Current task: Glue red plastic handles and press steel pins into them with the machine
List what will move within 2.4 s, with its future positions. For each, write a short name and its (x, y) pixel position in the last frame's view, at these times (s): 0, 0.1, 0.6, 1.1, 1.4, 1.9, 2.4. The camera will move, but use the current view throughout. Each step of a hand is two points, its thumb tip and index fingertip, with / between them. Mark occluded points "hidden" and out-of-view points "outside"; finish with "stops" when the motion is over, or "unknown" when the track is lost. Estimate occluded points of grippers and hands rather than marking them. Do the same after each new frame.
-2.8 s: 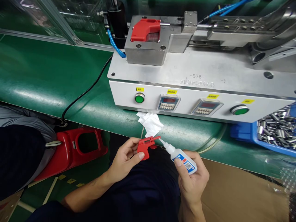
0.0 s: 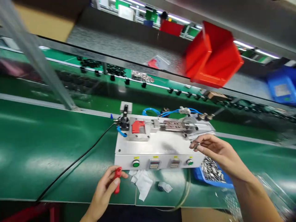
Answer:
red plastic handle: (137, 126) (137, 126) (137, 126) (136, 125) (140, 115) (175, 147) (172, 147)
red plastic handle: (117, 179) (117, 177) (110, 188) (120, 184) (122, 163) (143, 124) (140, 130)
steel pin: (196, 144) (176, 135) (147, 121) hidden hidden hidden hidden
left hand: (117, 176)/(118, 169) (117, 174)/(118, 167) (112, 184)/(114, 177) (121, 181)/(123, 172) (120, 163)/(118, 152) (140, 126)/(138, 124) (135, 162)/(137, 159)
right hand: (196, 144)/(195, 141) (174, 135)/(177, 133) (150, 120)/(148, 124) (141, 123)/(137, 123) (146, 114)/(144, 115) (181, 146)/(177, 147) (186, 153)/(181, 148)

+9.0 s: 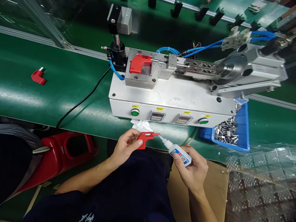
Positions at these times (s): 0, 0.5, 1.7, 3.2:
white glue bottle: (179, 154) (177, 153) (176, 140) (176, 140)
red plastic handle: (139, 64) (139, 64) (139, 64) (143, 58)
red plastic handle: (145, 138) (145, 138) (145, 142) (114, 110)
left hand: (144, 138)/(141, 139) (144, 138)/(141, 138) (149, 142)/(143, 130) (114, 111)/(109, 103)
right hand: (174, 149)/(175, 154) (174, 149)/(175, 153) (232, 126)/(232, 129) (154, 46)/(151, 52)

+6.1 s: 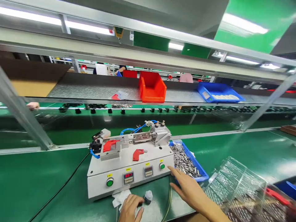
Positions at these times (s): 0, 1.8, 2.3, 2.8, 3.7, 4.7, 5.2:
white glue bottle: (148, 197) (148, 197) (148, 197) (148, 197) (141, 202) (144, 204) (143, 204)
red plastic handle: hidden hidden outside outside (103, 208) (113, 209) (113, 209)
right hand: (173, 180)/(164, 167) outside outside outside (137, 201)/(138, 196) (140, 203)/(141, 207) (140, 204)/(141, 208)

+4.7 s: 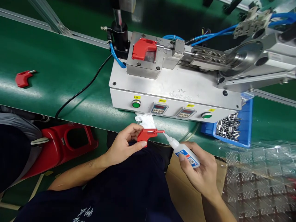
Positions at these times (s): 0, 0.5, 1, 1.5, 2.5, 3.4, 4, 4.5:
white glue bottle: (185, 154) (184, 154) (174, 132) (176, 132) stops
red plastic handle: (143, 48) (143, 48) (143, 48) (143, 48) (143, 48) (148, 44) (202, 88) (195, 84)
red plastic handle: (146, 136) (147, 136) (132, 131) (129, 129) (132, 126) (135, 126) (152, 51) (145, 50)
left hand: (148, 140)/(144, 133) (149, 140)/(144, 134) (143, 136)/(139, 123) (147, 138)/(141, 125) (128, 123)/(126, 118) (130, 124)/(128, 119) (148, 31)/(153, 30) (147, 47)/(147, 52)
right hand: (179, 150)/(178, 151) (178, 150)/(177, 152) (171, 136)/(172, 130) (235, 128)/(230, 126) (183, 22)/(178, 25) (155, 39)/(149, 44) (213, 87)/(205, 88) (201, 86)/(197, 84)

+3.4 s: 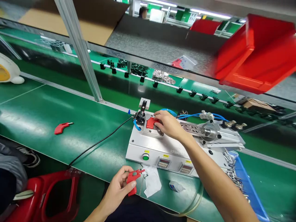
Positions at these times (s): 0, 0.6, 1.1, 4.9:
red plastic handle: (152, 123) (185, 153) (181, 147) hidden
red plastic handle: (133, 180) (153, 121) (155, 122) (149, 126)
left hand: (136, 178)/(132, 172) (153, 120)/(155, 119) (152, 126)/(151, 126) unknown
right hand: (155, 121)/(152, 121) (191, 153)/(187, 152) (185, 149)/(182, 146) unknown

